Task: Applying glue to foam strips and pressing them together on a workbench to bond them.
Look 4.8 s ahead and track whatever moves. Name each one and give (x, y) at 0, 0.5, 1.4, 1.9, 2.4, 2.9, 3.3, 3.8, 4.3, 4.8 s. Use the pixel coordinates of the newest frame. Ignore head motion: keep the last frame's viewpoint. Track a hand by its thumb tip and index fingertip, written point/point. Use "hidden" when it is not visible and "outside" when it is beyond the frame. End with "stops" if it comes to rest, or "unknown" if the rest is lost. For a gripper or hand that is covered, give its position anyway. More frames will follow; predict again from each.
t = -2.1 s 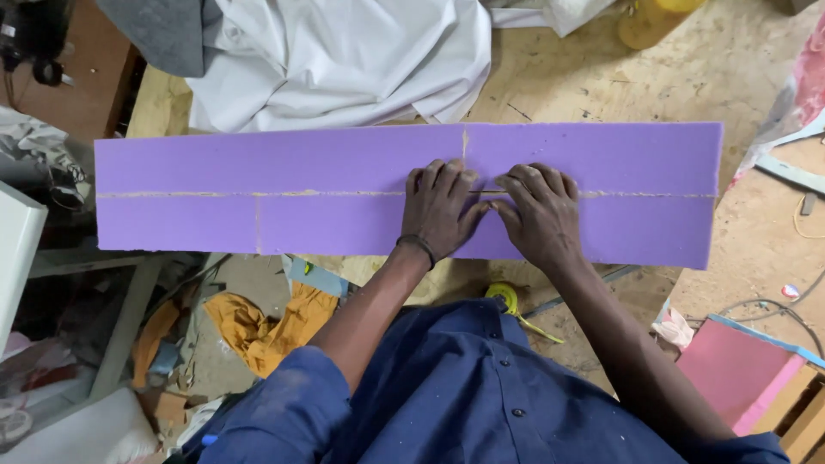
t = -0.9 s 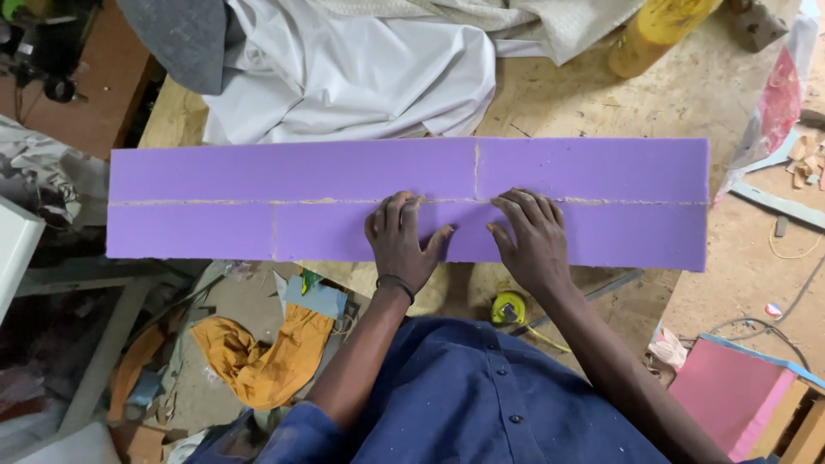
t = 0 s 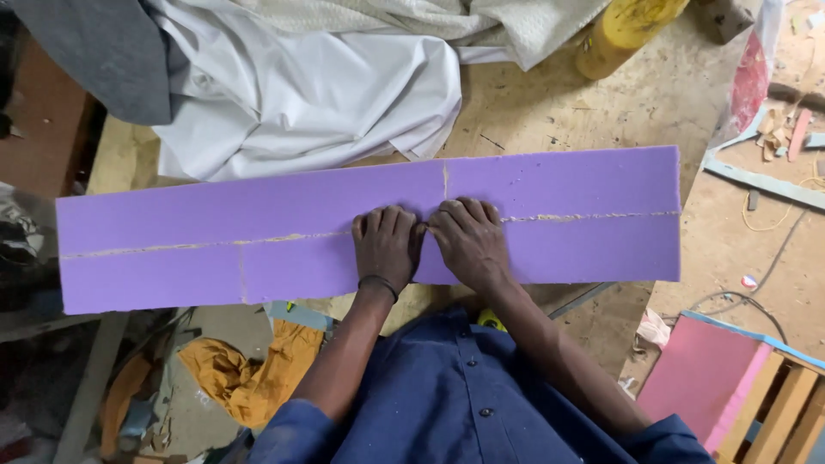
long purple glued foam block: (376, 231) (372, 234) (375, 232) (383, 234) (364, 232) (346, 235) (308, 238) (343, 237) (352, 237) (352, 237)
left hand: (425, 225)/(411, 223) (449, 303)/(399, 254) (442, 305)/(401, 249) (421, 301)/(386, 262) (324, 252)/(293, 229) (330, 236)/(324, 230) (326, 238)/(316, 229) (306, 208)/(280, 174) stops
right hand: (426, 225)/(432, 219) (530, 232)/(541, 208) (519, 220)/(547, 188) (439, 237)/(447, 186) (340, 249)/(341, 223) (336, 236)/(348, 233) (330, 228)/(343, 225) (380, 193)/(401, 159) stops

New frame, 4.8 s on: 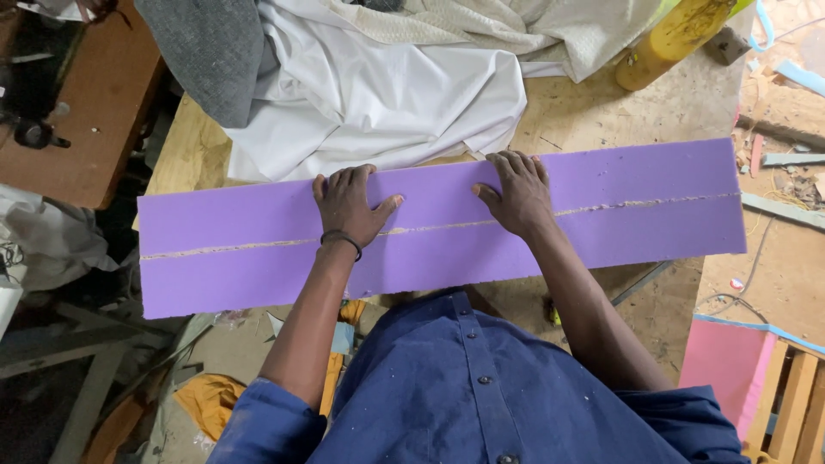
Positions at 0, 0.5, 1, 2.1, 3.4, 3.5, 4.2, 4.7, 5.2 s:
long purple glued foam block: (442, 227) (446, 227) (451, 239) (499, 215) (510, 219) (514, 221) (502, 224) stops
left hand: (398, 200)/(374, 171) (397, 201)/(373, 171) (392, 216)/(371, 183) (365, 290)/(362, 287) (394, 264)/(423, 282) (400, 272)/(438, 297) (415, 256)/(391, 234) (422, 240)/(405, 224) (417, 234)/(410, 228)
right hand: (475, 188)/(489, 155) (473, 187)/(489, 155) (483, 204)/(494, 166) (574, 252)/(572, 248) (520, 170)/(528, 153) (524, 177)/(525, 158) (443, 249)/(444, 224) (419, 244)/(424, 222) (414, 229)/(419, 225)

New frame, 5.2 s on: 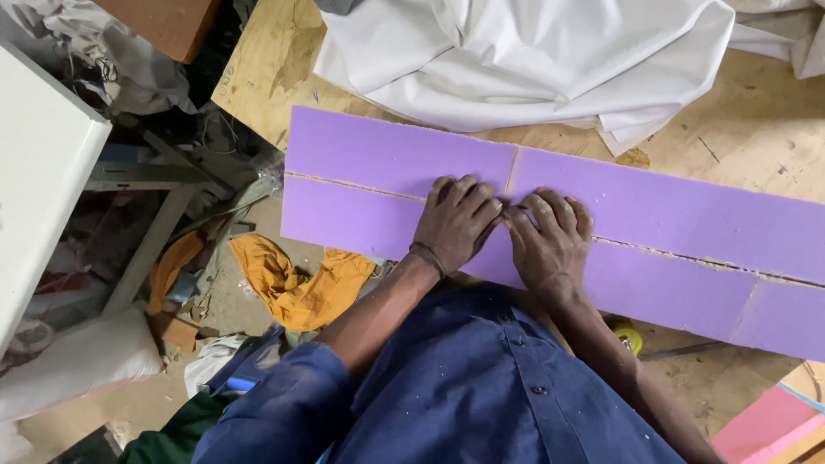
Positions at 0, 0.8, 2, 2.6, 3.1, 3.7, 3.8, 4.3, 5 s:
long purple glued foam block: (612, 242) (604, 259) (596, 242) (596, 248) (595, 241) (601, 248) (600, 247) (589, 247) (590, 249)
left hand: (501, 218)/(496, 207) (483, 272)/(453, 233) (445, 228)/(439, 183) (439, 217)/(438, 192) (445, 214)/(442, 182) (442, 208)/(440, 196) stops
right hand: (503, 217)/(510, 212) (501, 247)/(522, 217) (444, 217)/(452, 194) (439, 215)/(451, 202) (443, 214)/(451, 190) (448, 214)/(456, 203) (446, 210)/(457, 204) (451, 203)/(462, 203) (466, 206)/(475, 208)

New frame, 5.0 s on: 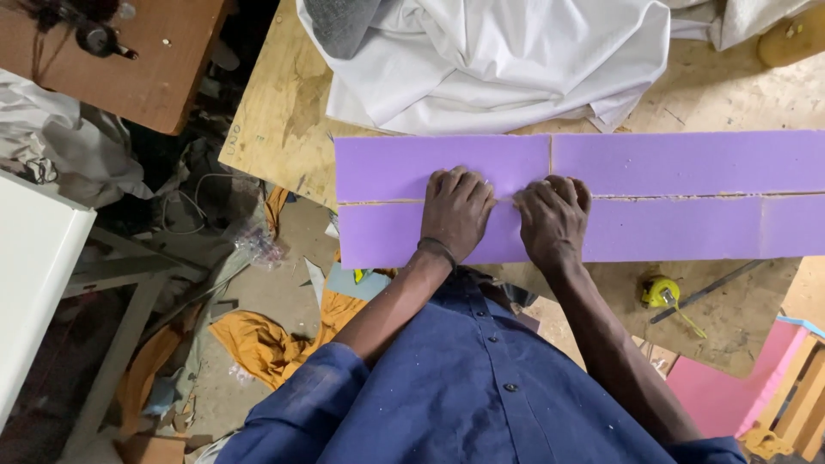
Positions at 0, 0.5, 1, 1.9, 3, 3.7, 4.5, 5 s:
long purple glued foam block: (648, 197) (645, 194) (637, 186) (644, 190) (644, 195) (640, 193) (633, 195) (588, 203)
left hand: (499, 199)/(486, 193) (453, 216)/(438, 190) (461, 201)/(450, 183) (467, 205)/(457, 185) (462, 198)/(459, 189) (471, 206)/(453, 191) (447, 218)/(425, 185) (344, 211)/(327, 194)
right hand: (514, 196)/(520, 197) (457, 208)/(463, 191) (455, 199)/(460, 185) (468, 199)/(473, 186) (483, 204)/(493, 177) (496, 202)/(507, 177) (480, 215)/(503, 191) (350, 195)/(336, 173)

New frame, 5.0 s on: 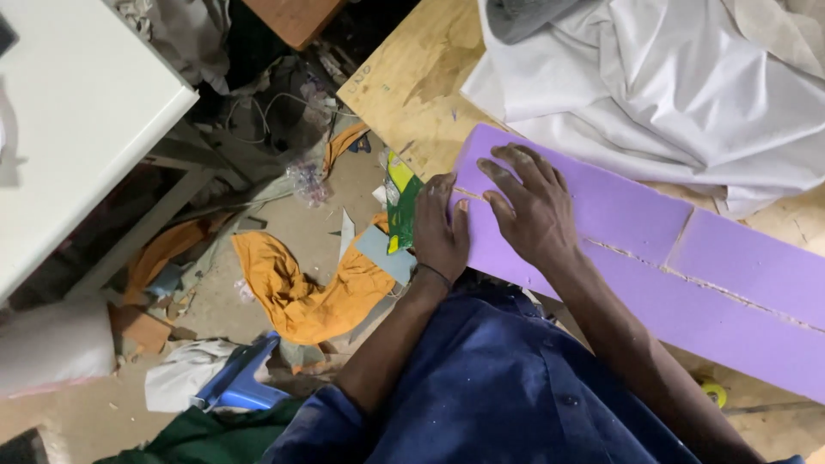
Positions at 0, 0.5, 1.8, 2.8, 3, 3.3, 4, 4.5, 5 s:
long purple glued foam block: (754, 307) (685, 282) (659, 303) (664, 303) (677, 305) (663, 303) (660, 306) (640, 313) (697, 321)
left hand: (464, 200)/(455, 177) (469, 195)/(444, 174) (464, 224)/(463, 230) (458, 222)/(457, 230) (468, 238)/(470, 226) (459, 231)/(461, 262) (455, 224)/(464, 259) (470, 242)/(434, 211) (475, 209)/(464, 208)
right hand: (483, 189)/(479, 163) (486, 185)/(482, 110) (449, 203)/(470, 154) (453, 193)/(468, 175) (448, 205)/(462, 185) (448, 217)/(471, 172) (445, 216)/(467, 178) (487, 201)/(495, 161) (484, 207)/(499, 161)

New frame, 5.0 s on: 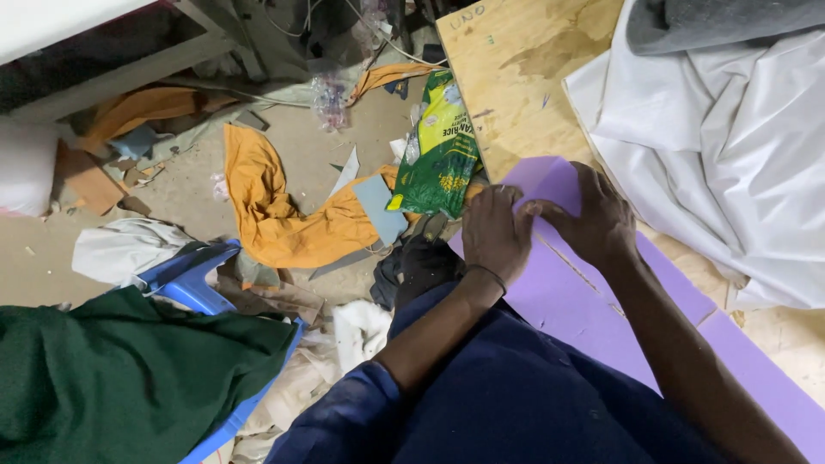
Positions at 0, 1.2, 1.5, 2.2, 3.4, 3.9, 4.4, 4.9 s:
long purple glued foam block: (709, 393) (797, 396) (798, 384) (798, 418) (781, 417) (733, 396) (734, 372) (724, 360)
left hand: (534, 205)/(518, 199) (593, 233)/(601, 203) (598, 220)/(592, 207) (598, 263)/(622, 237) (670, 279)/(660, 257) (690, 338)/(731, 293) (659, 344)/(676, 300) (676, 325)/(667, 297)
right hand: (537, 206)/(571, 166) (587, 231)/(611, 222) (601, 223)/(601, 222) (639, 298)/(680, 294) (732, 352)/(807, 385) (680, 413)/(659, 424) (678, 378)/(692, 385) (668, 324)/(686, 320)

